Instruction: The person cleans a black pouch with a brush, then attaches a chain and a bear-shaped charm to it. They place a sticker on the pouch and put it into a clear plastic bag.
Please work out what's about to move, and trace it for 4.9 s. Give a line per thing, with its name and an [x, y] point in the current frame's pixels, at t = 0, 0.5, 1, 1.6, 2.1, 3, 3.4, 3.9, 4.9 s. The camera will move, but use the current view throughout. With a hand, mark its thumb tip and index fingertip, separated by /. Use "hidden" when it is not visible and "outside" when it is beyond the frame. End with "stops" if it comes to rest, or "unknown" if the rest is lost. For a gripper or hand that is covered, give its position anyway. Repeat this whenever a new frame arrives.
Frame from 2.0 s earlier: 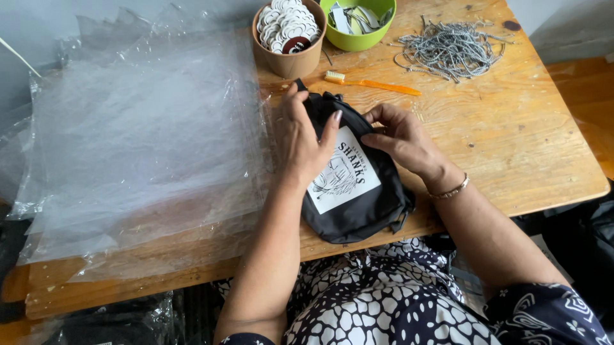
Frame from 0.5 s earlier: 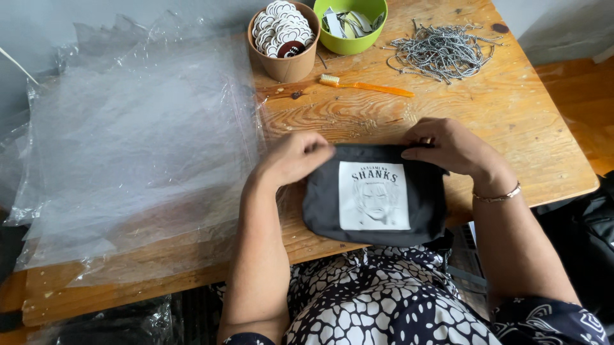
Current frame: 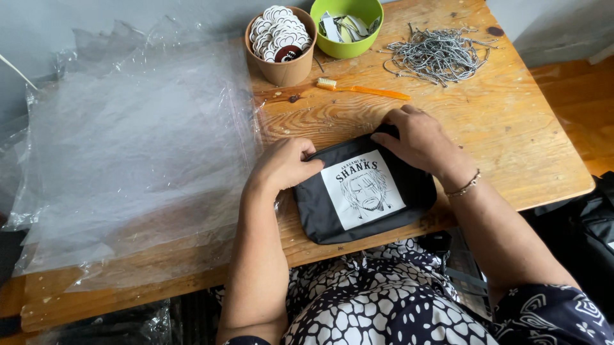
black pouch with Shanks print: [363, 188] [368, 185] [350, 174] [338, 181] [334, 179] stops
skull-and-crossbones paper tag: [289, 54] [289, 54] [289, 54] [289, 54] [289, 54] [287, 48] [286, 40] [330, 51] [334, 123]
left hand: [321, 164]/[314, 164] [343, 167]/[342, 163] [320, 146]/[307, 123] [357, 119]/[355, 117] [351, 108]/[351, 106] [265, 47]/[266, 44] [260, 43]/[262, 41] [333, 23]/[335, 45] [334, 102]/[333, 97]
right hand: [376, 139]/[385, 125] [377, 128]/[384, 109] [375, 134]/[386, 111] [361, 141]/[368, 115] [355, 142]/[367, 121] [285, 41]/[291, 21] [290, 18]/[290, 12] [357, 40]/[358, 44] [361, 144]/[363, 146]

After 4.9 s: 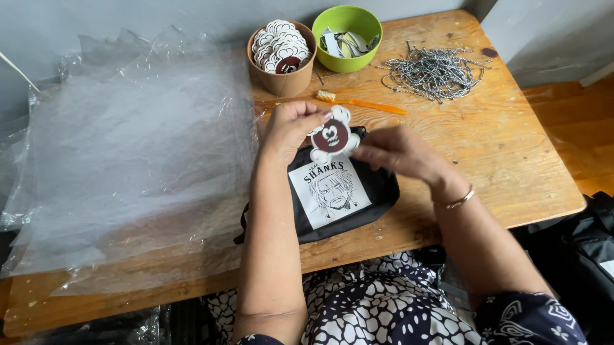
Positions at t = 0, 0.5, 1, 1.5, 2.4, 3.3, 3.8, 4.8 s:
skull-and-crossbones paper tag: [331, 135] [337, 130] [342, 135] [342, 138] [340, 134] [336, 120] [343, 122] [346, 121]
gray tag string: hidden hidden [426, 43] [371, 130] [362, 121] [348, 116] [342, 108] [346, 107]
left hand: [331, 114]/[331, 110] [331, 110]/[333, 104] [340, 115]/[337, 115] [339, 115]/[337, 109] [334, 115]/[335, 111] [325, 107]/[328, 100] [335, 112]/[339, 103] [338, 111]/[345, 101]
right hand: [356, 156]/[358, 157] [393, 78]/[393, 85] [436, 22]/[439, 23] [365, 112]/[360, 116] [349, 117]/[353, 115] [344, 118]/[350, 115] [344, 110]/[348, 109] [348, 110]/[354, 109]

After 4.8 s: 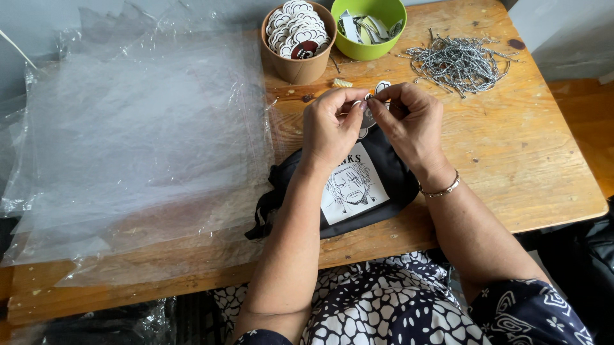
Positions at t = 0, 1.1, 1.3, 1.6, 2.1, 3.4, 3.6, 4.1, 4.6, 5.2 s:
skull-and-crossbones paper tag: [367, 113] [366, 118] [367, 116] [371, 125] [378, 133] [370, 159] [376, 161] [375, 174] [374, 167] [387, 178]
gray tag string: [367, 99] [368, 99] [367, 98] [371, 100] [374, 105] [395, 160] [402, 156] [420, 158] [397, 118] [385, 130]
left hand: [359, 103]/[368, 92] [358, 103]/[360, 90] [358, 102]/[362, 89] [361, 100]/[362, 90] [371, 111]/[373, 110] [357, 101]/[351, 108] [359, 107]/[357, 112] [361, 124]/[362, 127] [373, 123]/[369, 128] [381, 109]/[374, 122]
right hand: [370, 102]/[376, 101] [372, 98]/[377, 100] [372, 102]/[376, 101] [367, 104]/[369, 100] [372, 112]/[377, 105] [401, 152]/[384, 141] [396, 141]/[393, 125] [415, 152]/[407, 141] [393, 131]/[386, 125] [372, 139]/[374, 140]

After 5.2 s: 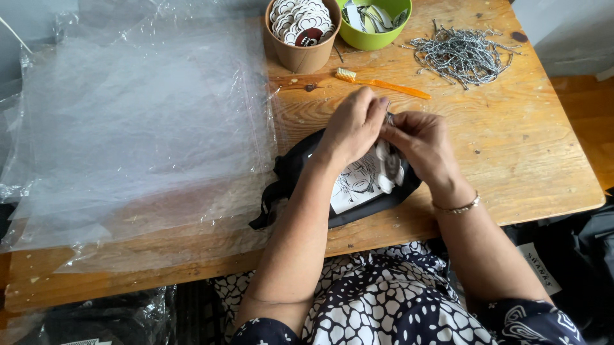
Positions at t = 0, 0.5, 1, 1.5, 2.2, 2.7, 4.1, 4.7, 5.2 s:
black pouch with Shanks print: [349, 172] [365, 182] [347, 173] [350, 170] [351, 174] [354, 171] [355, 185] stops
skull-and-crossbones paper tag: [390, 168] [437, 211] [414, 191] [403, 182] [406, 182] [406, 181] [405, 184] [403, 183] [391, 175]
gray tag string: [389, 120] [417, 175] [378, 147] [382, 136] [385, 127] [390, 142] [395, 131] [389, 125] [382, 120]
left hand: [386, 98]/[377, 111] [390, 137]/[376, 137] [354, 129]/[347, 116] [374, 108]/[377, 103] [378, 111]/[378, 121] [401, 111]/[399, 118] [378, 124]/[381, 127] [380, 109]/[378, 117] [363, 110]/[363, 115]
right hand: [375, 129]/[377, 130] [414, 187]/[420, 193] [379, 151]/[379, 154] [375, 138]/[377, 141] [380, 134]/[381, 139] [384, 132]/[388, 139] [385, 134]/[386, 141] [386, 130]/[384, 135] [374, 119]/[371, 126]

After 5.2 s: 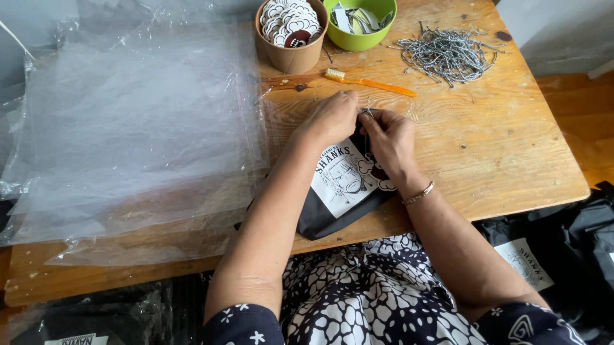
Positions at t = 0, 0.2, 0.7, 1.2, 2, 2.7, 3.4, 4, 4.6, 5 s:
black pouch with Shanks print: [342, 176] [340, 178] [342, 177] [339, 178] [354, 183] [362, 186] stops
skull-and-crossbones paper tag: [379, 171] [381, 172] [381, 171] [382, 172] [403, 158] [409, 161] [408, 161] [412, 162] [417, 155] [418, 154]
gray tag string: [368, 117] [367, 118] [369, 116] [369, 117] [366, 109] [385, 106] [390, 104] [385, 112] [371, 117] [369, 117]
left hand: [351, 108]/[352, 113] [347, 115]/[349, 114] [348, 111]/[354, 119] [336, 119]/[339, 123] [362, 121]/[364, 116] [374, 124]/[377, 121] [374, 128]/[370, 128] [375, 125]/[376, 127] [363, 125]/[371, 119] [361, 123]/[369, 118]
right hand: [361, 116]/[358, 124] [361, 118]/[358, 125] [365, 117]/[362, 122] [363, 120]/[361, 124] [370, 116]/[370, 114] [385, 112]/[386, 114] [388, 111]/[389, 114] [386, 112]/[385, 113] [375, 126]/[379, 124] [375, 127]/[376, 124]

